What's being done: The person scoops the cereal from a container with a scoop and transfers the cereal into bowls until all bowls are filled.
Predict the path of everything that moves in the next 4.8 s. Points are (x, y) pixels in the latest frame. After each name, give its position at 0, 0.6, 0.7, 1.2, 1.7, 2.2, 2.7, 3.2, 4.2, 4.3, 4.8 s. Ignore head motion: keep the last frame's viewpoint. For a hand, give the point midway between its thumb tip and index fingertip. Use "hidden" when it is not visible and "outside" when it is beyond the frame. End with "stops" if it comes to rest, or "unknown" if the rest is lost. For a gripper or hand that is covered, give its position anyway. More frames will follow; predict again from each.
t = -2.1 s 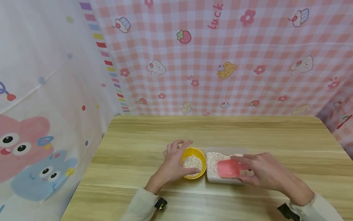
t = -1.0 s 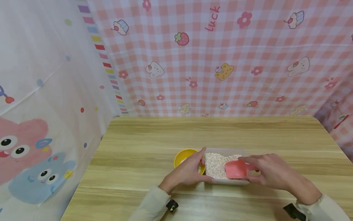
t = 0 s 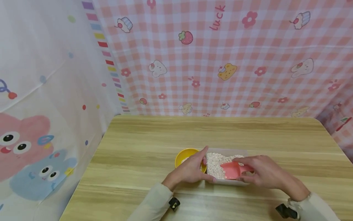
pink plastic scoop: (232, 171) (230, 170) (230, 170) (226, 169) (226, 169) (228, 169) (228, 168) (227, 167) (228, 165) stops
right hand: (231, 167) (229, 167) (229, 167) (223, 166) (224, 166) (226, 167) (226, 166) (227, 165) (229, 162) stops

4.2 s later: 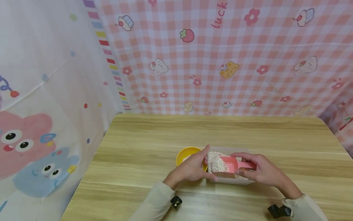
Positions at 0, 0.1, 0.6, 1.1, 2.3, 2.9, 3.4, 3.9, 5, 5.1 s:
pink plastic scoop: (229, 164) (230, 164) (230, 163) (229, 163) (229, 162) (221, 154) (211, 153) (209, 153) stops
left hand: (211, 158) (211, 157) (209, 155) (192, 151) (188, 159) stops
right hand: (230, 162) (230, 161) (230, 161) (230, 161) (230, 159) (222, 153) (211, 152) (209, 151) stops

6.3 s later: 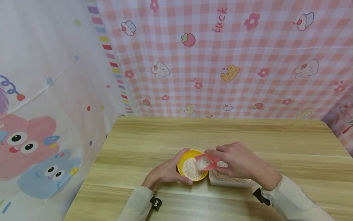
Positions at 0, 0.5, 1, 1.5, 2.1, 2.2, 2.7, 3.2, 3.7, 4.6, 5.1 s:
pink plastic scoop: (207, 161) (207, 161) (212, 156) (233, 159) (240, 162) (241, 162) (240, 164) (239, 165) (238, 164) (236, 168) (233, 170)
right hand: (207, 159) (208, 159) (212, 155) (235, 157) (241, 161) (240, 161) (238, 163) (238, 163) (236, 162) (236, 163) (232, 166)

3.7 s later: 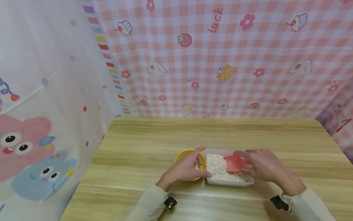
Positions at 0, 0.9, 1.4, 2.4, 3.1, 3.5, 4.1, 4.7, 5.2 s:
pink plastic scoop: (234, 163) (233, 167) (230, 169) (228, 168) (228, 165) stops
left hand: (206, 158) (210, 160) (209, 160) (209, 160) (209, 160) (209, 160) (208, 158) (191, 151) (183, 152)

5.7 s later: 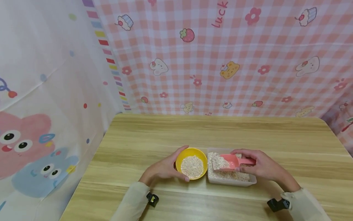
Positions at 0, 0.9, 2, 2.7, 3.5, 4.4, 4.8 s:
pink plastic scoop: (229, 161) (229, 161) (228, 155) (211, 153) (200, 156) stops
right hand: (230, 159) (230, 157) (229, 152) (213, 150) (202, 153) stops

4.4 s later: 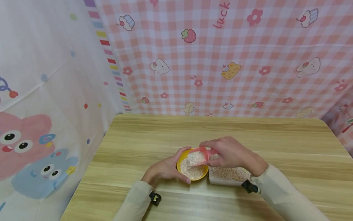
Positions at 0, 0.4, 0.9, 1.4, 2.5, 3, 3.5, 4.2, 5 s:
pink plastic scoop: (201, 157) (201, 155) (203, 154) (206, 153) (228, 157) (242, 165) (244, 168) (241, 169) (239, 170)
left hand: (190, 160) (190, 160) (190, 160) (190, 160) (190, 160) (190, 160) (190, 160) (191, 151) (211, 159)
right hand: (200, 153) (200, 153) (200, 153) (205, 152) (229, 154) (241, 164) (241, 167) (238, 168) (235, 168)

